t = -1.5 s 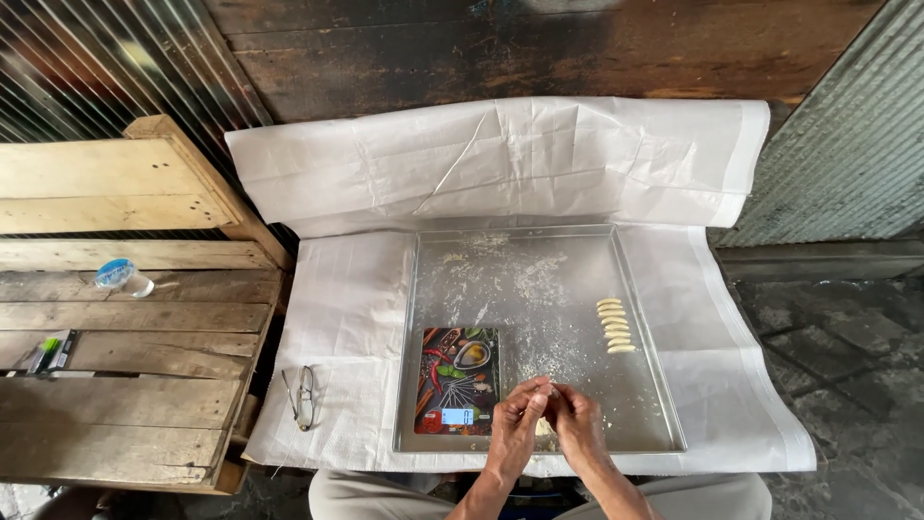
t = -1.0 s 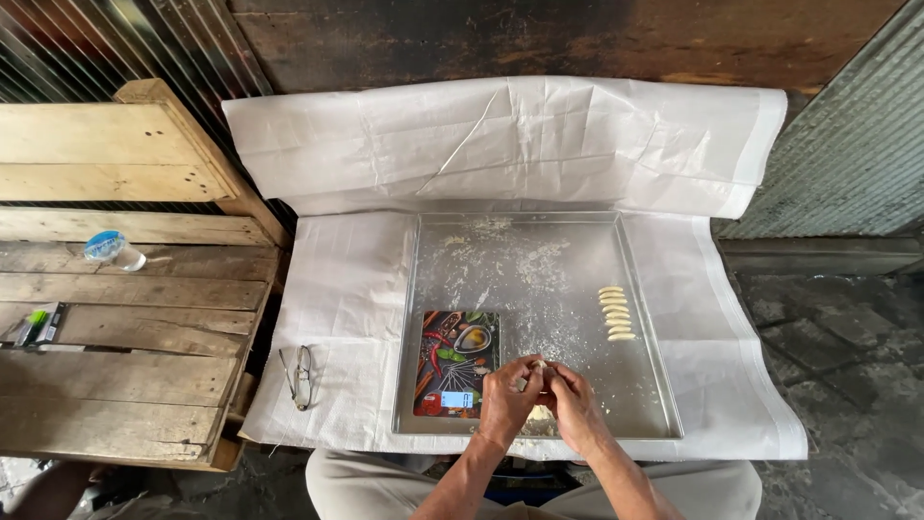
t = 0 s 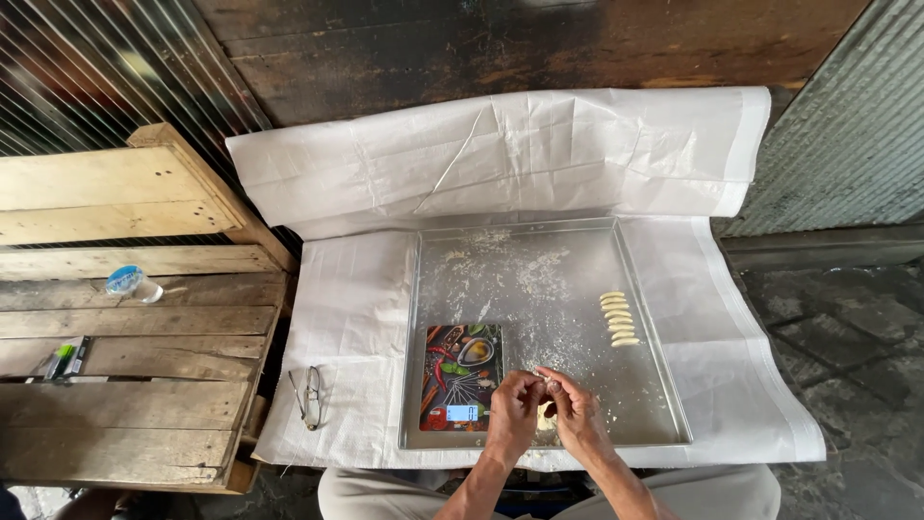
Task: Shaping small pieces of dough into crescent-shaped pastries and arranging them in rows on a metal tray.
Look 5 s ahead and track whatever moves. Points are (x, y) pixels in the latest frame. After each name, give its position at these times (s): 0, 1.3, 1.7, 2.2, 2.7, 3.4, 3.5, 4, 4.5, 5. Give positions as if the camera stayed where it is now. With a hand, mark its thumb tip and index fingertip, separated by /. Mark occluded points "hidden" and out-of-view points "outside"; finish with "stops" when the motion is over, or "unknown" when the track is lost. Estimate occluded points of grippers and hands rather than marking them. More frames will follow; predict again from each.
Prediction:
small piece of pale dough: (543, 377) (541, 383) (543, 387) (540, 393) (552, 383) (528, 359) (530, 357) (536, 369) (545, 378) (541, 377)
left hand: (542, 384)/(544, 384) (537, 386)/(543, 387) (537, 382)/(549, 396) (534, 388)/(542, 395) (550, 384)/(551, 380) (522, 345)/(519, 351) (524, 343)/(521, 353) (527, 361)/(533, 367) (541, 365)/(541, 372) (535, 372)/(539, 377)
right hand: (552, 387)/(539, 369) (543, 384)/(535, 380) (549, 392)/(545, 381) (547, 395)/(546, 384) (555, 391)/(550, 393) (526, 355)/(523, 346) (527, 354)/(521, 345) (542, 367)/(542, 371) (545, 374)/(545, 371) (547, 373)/(542, 374)

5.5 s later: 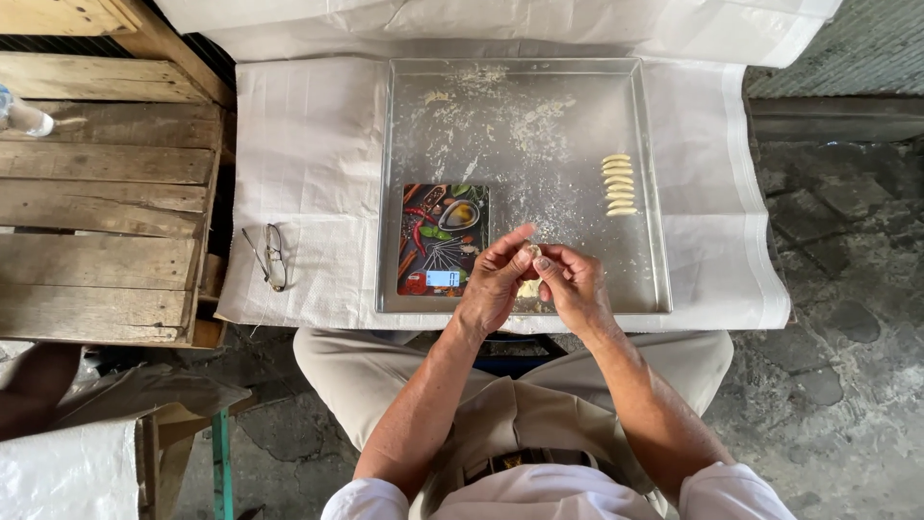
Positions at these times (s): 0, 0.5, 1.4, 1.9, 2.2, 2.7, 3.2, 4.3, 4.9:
small piece of pale dough: (533, 251) (537, 251) (546, 258) (540, 267) (532, 261) (541, 267) (541, 261) (549, 266) (538, 267)
left hand: (533, 249)/(534, 227) (532, 242)/(535, 239) (546, 271)/(543, 254) (540, 267)/(543, 267) (532, 267)/(530, 238) (541, 271)/(544, 259) (532, 254)/(527, 249) (544, 265)/(547, 257) (529, 256)/(540, 258)
right hand: (537, 259)/(530, 254) (541, 254)/(538, 256) (547, 262)/(547, 245) (548, 260)/(547, 258) (540, 260)/(535, 261) (548, 270)/(542, 278) (542, 264)/(539, 254) (557, 262)/(553, 260) (538, 271)/(543, 256)

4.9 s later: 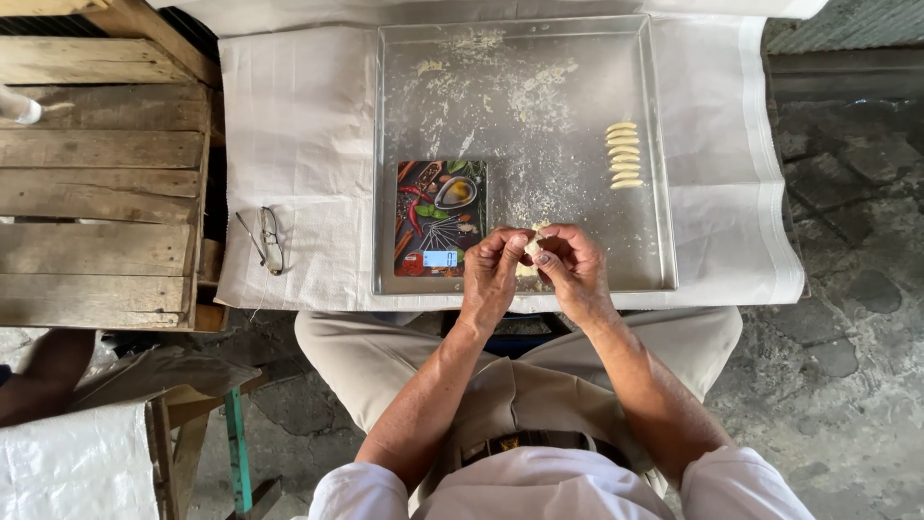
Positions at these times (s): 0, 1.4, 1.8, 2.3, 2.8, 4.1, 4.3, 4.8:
left hand: (522, 236)/(535, 238) (535, 238)/(542, 246) (545, 253)/(542, 249) (532, 239)/(538, 237) (541, 239)/(547, 231) (527, 248)/(535, 230) (537, 255)/(547, 241) (532, 236)/(541, 252)
right hand: (534, 250)/(538, 234) (538, 250)/(550, 224) (558, 237)/(546, 246) (552, 235)/(551, 239) (551, 245)/(545, 247) (534, 253)/(525, 258) (541, 253)/(529, 265) (540, 259)/(551, 244)

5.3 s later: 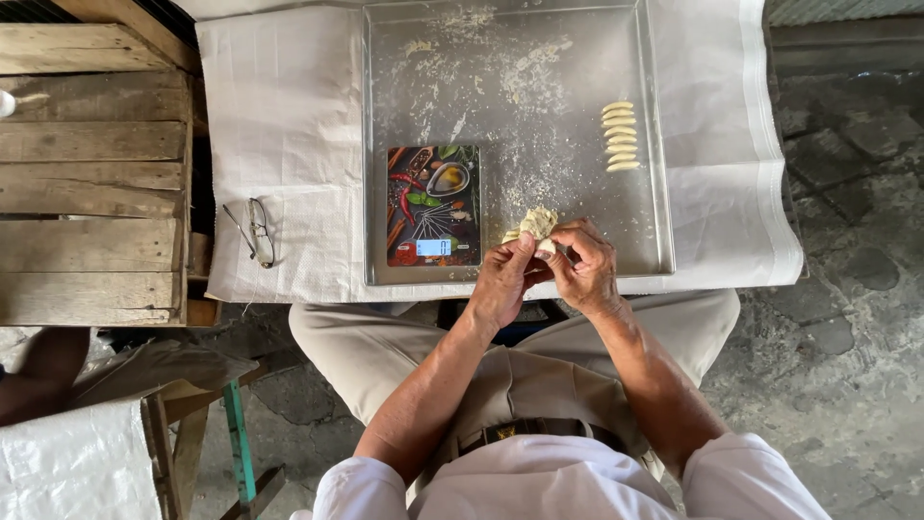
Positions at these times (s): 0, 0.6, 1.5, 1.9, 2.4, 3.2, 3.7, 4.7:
left hand: (535, 229)/(553, 252) (533, 241)/(531, 233) (542, 243)/(541, 226) (539, 233)/(548, 234) (535, 232)/(541, 229) (529, 224)/(544, 235) (547, 237)/(541, 225) (531, 248)/(539, 241)

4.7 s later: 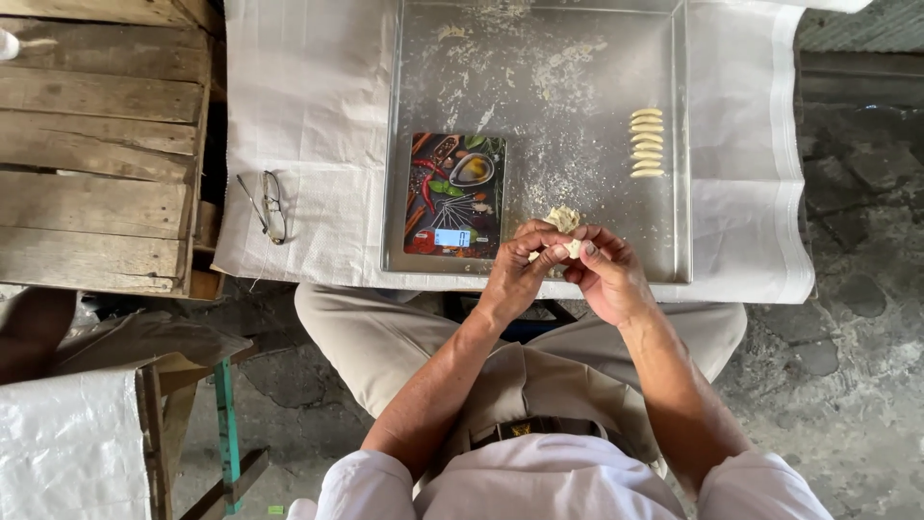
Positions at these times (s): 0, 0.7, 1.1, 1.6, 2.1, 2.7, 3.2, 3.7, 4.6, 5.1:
small piece of pale dough: (572, 248) (561, 247) (592, 260) (575, 251) (563, 245) (566, 251) (565, 246) (557, 243) hidden hidden
left hand: (566, 244)/(574, 238) (560, 243)/(569, 244) (590, 248)/(591, 274) (581, 257)/(578, 246) (563, 254)/(558, 247) (574, 254)/(571, 242) (573, 256)/(569, 236) (552, 242)/(552, 212) (506, 237)/(531, 186) (475, 255)/(500, 182)
right hand: (579, 241)/(572, 235) (561, 245)/(572, 235) (595, 260)/(585, 252) (584, 241)/(578, 265) (560, 249)/(561, 241) (569, 240)/(570, 252) (565, 242)/(560, 250) (561, 241)/(556, 246) (557, 222)/(596, 131) (468, 210)/(502, 161)

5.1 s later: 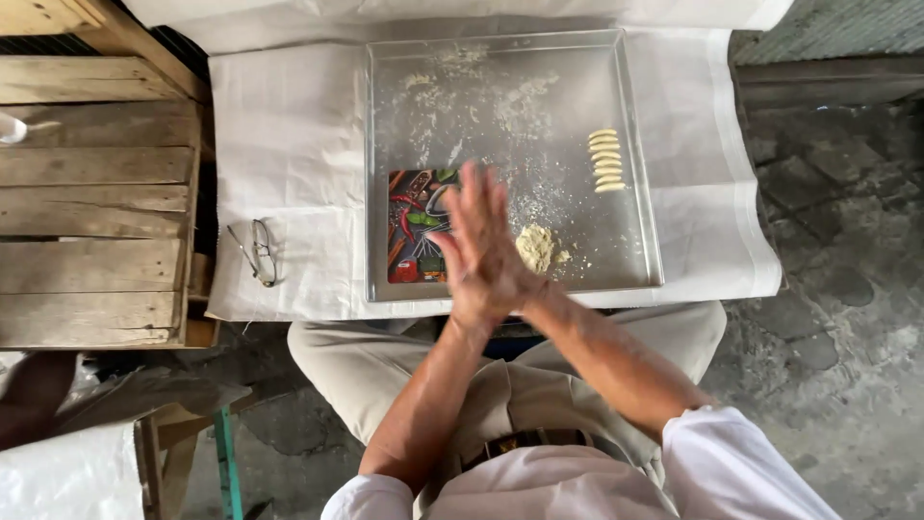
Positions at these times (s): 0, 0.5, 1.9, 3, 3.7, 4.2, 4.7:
small piece of pale dough: hidden hidden (489, 252) (516, 271) (520, 277) (512, 285) (513, 286)
left hand: (440, 279)/(457, 212) (443, 248)/(485, 201) (420, 230)/(470, 183) (510, 273)/(512, 258) (512, 278)/(515, 271) (513, 289)/(513, 271) (516, 291)/(515, 276)
right hand: (433, 240)/(454, 193) (445, 263)/(432, 193) (483, 279)/(498, 241) (521, 270)/(519, 265) (520, 282)/(520, 269) (522, 288)/(520, 282) (522, 286)/(517, 278)

